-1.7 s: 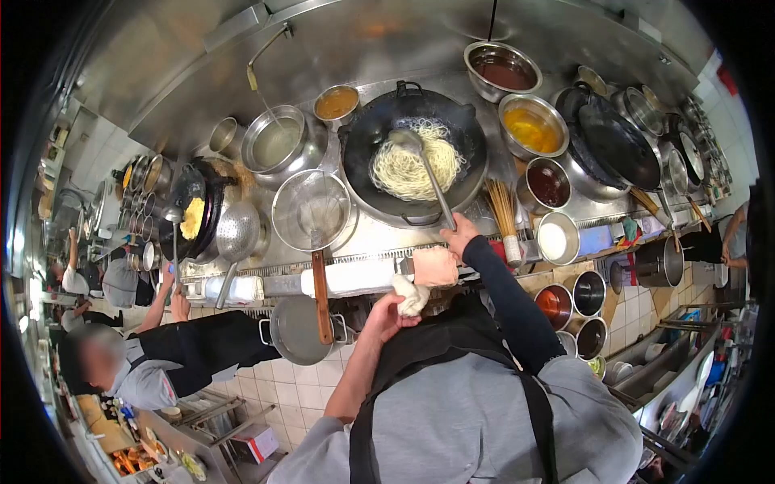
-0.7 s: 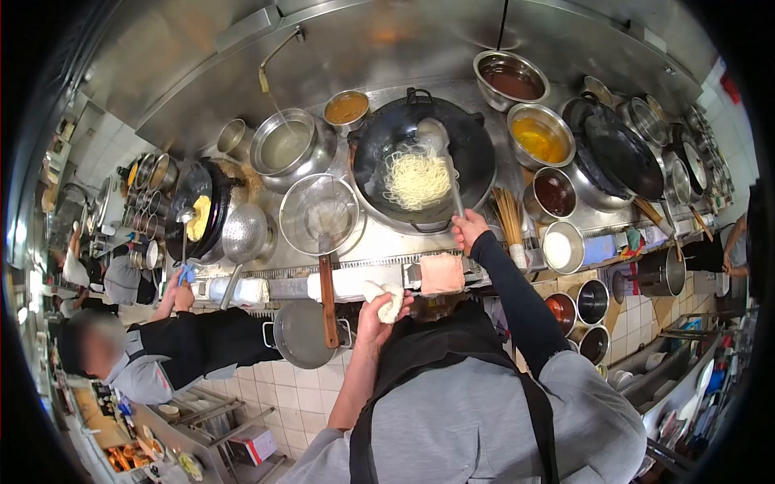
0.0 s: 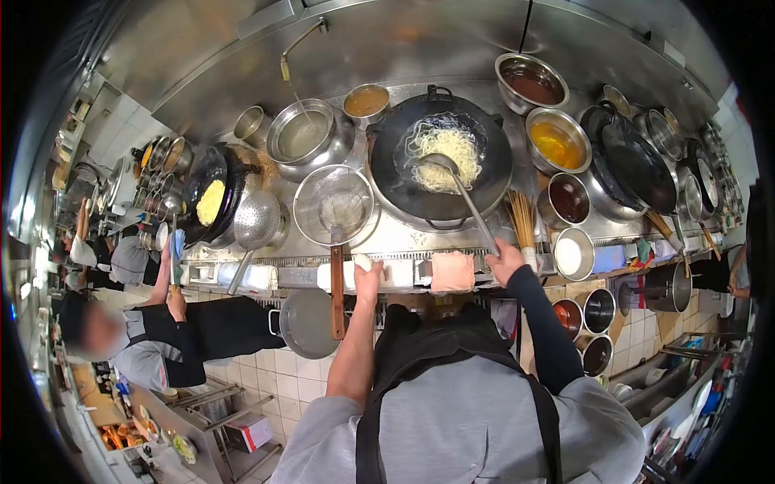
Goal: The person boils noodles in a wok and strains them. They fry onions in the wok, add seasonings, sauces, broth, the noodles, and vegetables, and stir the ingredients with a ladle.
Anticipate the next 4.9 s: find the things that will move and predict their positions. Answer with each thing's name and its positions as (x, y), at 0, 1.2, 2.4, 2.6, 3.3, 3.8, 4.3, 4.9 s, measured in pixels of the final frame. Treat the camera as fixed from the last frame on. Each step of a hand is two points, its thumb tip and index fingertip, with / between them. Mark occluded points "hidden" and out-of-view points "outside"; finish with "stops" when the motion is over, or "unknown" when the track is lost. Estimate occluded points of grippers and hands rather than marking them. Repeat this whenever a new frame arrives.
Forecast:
long steel ladle: (467, 200) (469, 185) (455, 190) (476, 205) (467, 179) (476, 175) (477, 190) (473, 210)
right hand: (488, 257)/(491, 237) (481, 249)/(486, 235) (475, 240)/(473, 240) (475, 269)/(485, 249) (478, 228)/(480, 216) (482, 229)/(489, 221) (486, 256)/(494, 252) (489, 273)/(496, 264)

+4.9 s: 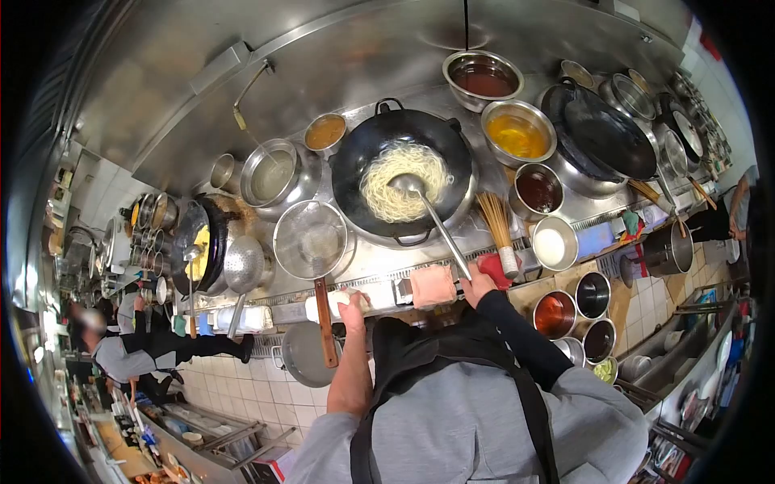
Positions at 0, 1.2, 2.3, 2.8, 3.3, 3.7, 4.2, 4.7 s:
long steel ladle: (437, 223) (459, 187) (463, 148) (461, 231) (383, 241) (339, 228) (522, 188) (549, 160)
black two-handled wok: (402, 172) (400, 173) (404, 173) (398, 200) (358, 217) (344, 200) (401, 194) (403, 201)
small white cloth: (349, 299) (424, 258) (394, 242) (357, 282) (321, 309) (339, 298) (364, 266) (372, 274)
pale yellow noodles: (402, 184) (403, 186) (414, 176) (382, 212) (334, 240) (309, 243) stops
left hand: (357, 293)/(351, 288) (433, 271)/(418, 251) (406, 236)/(406, 238) (360, 273)/(368, 272) (325, 303)/(337, 309) (339, 291)/(353, 298) (385, 272)/(381, 268) (392, 277)/(381, 269)
right hand: (464, 282)/(470, 271) (473, 239)/(479, 229) (467, 274)/(477, 250) (471, 341)/(480, 319) (442, 338)/(444, 311) (421, 306)/(418, 278) (519, 272)/(521, 264) (554, 199)/(555, 202)

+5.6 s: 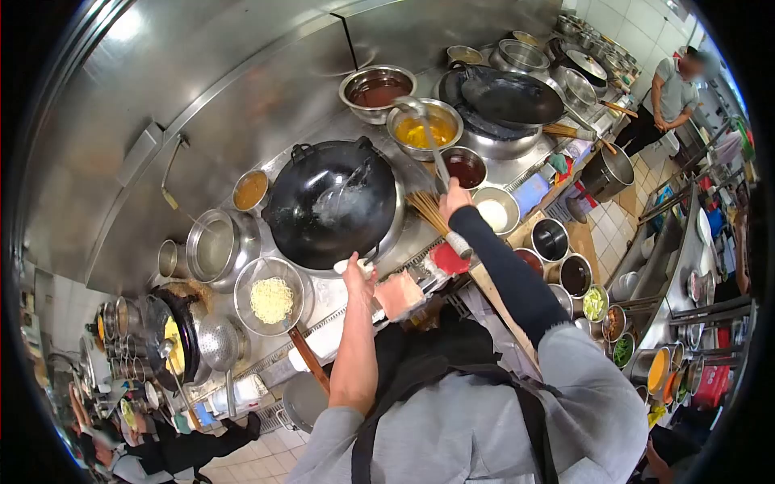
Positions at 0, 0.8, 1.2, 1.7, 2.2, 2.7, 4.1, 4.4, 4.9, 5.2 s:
long steel ladle: (432, 145) (446, 178) (370, 231) (388, 253) (409, 259) (403, 258) (306, 247) (356, 236) (358, 199) (347, 258)
small white cloth: (351, 266) (352, 337) (375, 305) (381, 291) (392, 287) (389, 285) (310, 274) (364, 304) (397, 281) (394, 292)
handful of sliced red onion: hidden hidden hidden hidden hidden (564, 352) (323, 218) (331, 224) (338, 218) (329, 237)
left hand: (355, 252)/(362, 257) (355, 332)/(361, 332) (361, 298)/(383, 296) (391, 283)/(396, 287) (407, 277)/(412, 283) (402, 276)/(408, 280) (312, 269)/(319, 269) (376, 308)/(381, 302) (415, 288)/(379, 277) (398, 359)/(391, 360)
right hand: (444, 195)/(452, 187) (474, 229)/(465, 225) (395, 291)/(397, 261) (540, 342)/(542, 339) (547, 353)/(556, 344) (562, 350)/(566, 350) (342, 199)/(356, 184) (387, 278)/(392, 266) (381, 237)/(386, 225) (409, 282)/(405, 276)

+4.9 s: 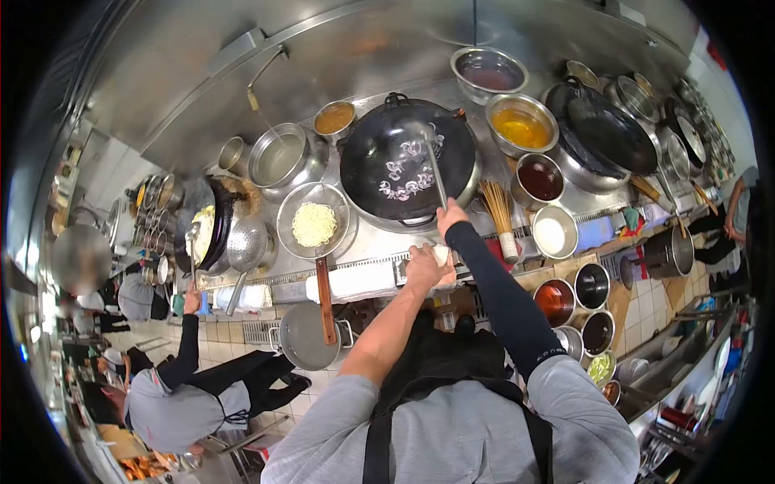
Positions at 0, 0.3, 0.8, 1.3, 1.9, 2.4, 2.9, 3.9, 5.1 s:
long steel ladle: (434, 163) (401, 212) (415, 209) (431, 217) (271, 174) (254, 164) (250, 159) (248, 158) (247, 168)
handful of sliced red onion: (408, 173) (396, 185) (390, 185) hidden hidden (363, 166) stops
left hand: (451, 269)/(423, 244) (404, 327)/(398, 325) (362, 384)/(361, 385) (335, 327)/(338, 326) (335, 299)/(336, 299) (334, 305)/(337, 305) (340, 299)/(337, 297) (341, 294)/(339, 298) (334, 298)/(334, 296)
right hand: (441, 207)/(450, 198) (448, 259)/(447, 252) (427, 249)/(428, 239) (448, 278)/(448, 272) (296, 207)/(301, 211) (267, 167)/(268, 174) (263, 163)/(264, 168) (258, 162)/(260, 168) (254, 168)/(260, 169)

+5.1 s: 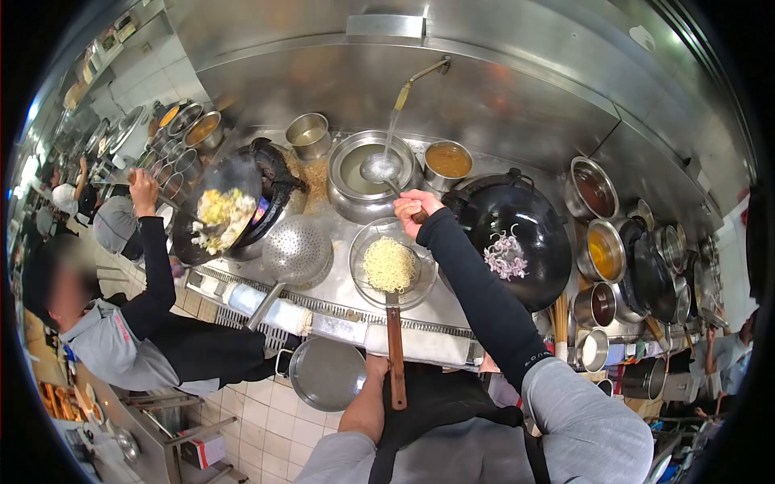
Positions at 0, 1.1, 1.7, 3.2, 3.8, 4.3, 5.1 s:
long steel ladle: (394, 188) (409, 189) (480, 202) (538, 244) (422, 180) (459, 183) (568, 274)
right hand: (403, 192)/(413, 199) (416, 190)/(424, 196) (509, 236)/(499, 240) (522, 321)/(526, 312) (437, 190)/(423, 195) (480, 211)/(467, 216) (570, 327)/(568, 326)

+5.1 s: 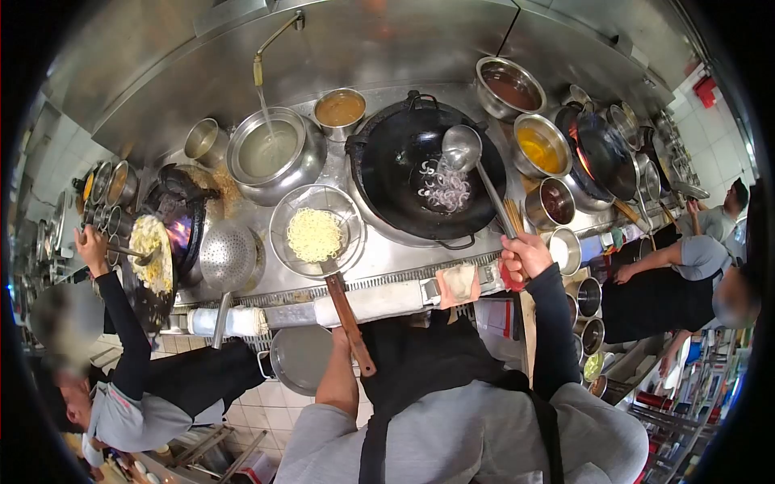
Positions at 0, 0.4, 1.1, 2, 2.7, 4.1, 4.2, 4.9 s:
long steel ladle: (487, 185) (471, 184) (451, 189) (492, 158) (510, 207) (541, 238) (551, 254) (602, 334)
left hand: (346, 320)/(351, 321) (354, 321)/(351, 317) (348, 320)/(352, 320) (345, 319)/(354, 322) (365, 345)/(367, 349) (350, 313)/(341, 318) (370, 299)/(361, 302) (479, 273)/(478, 243)
right hand: (510, 243)/(507, 243) (503, 232)/(499, 234) (466, 272)/(466, 262) (496, 276)/(493, 262) (521, 283)/(521, 279) (530, 324)/(533, 320) (542, 333)/(542, 329) (580, 370)/(577, 372)

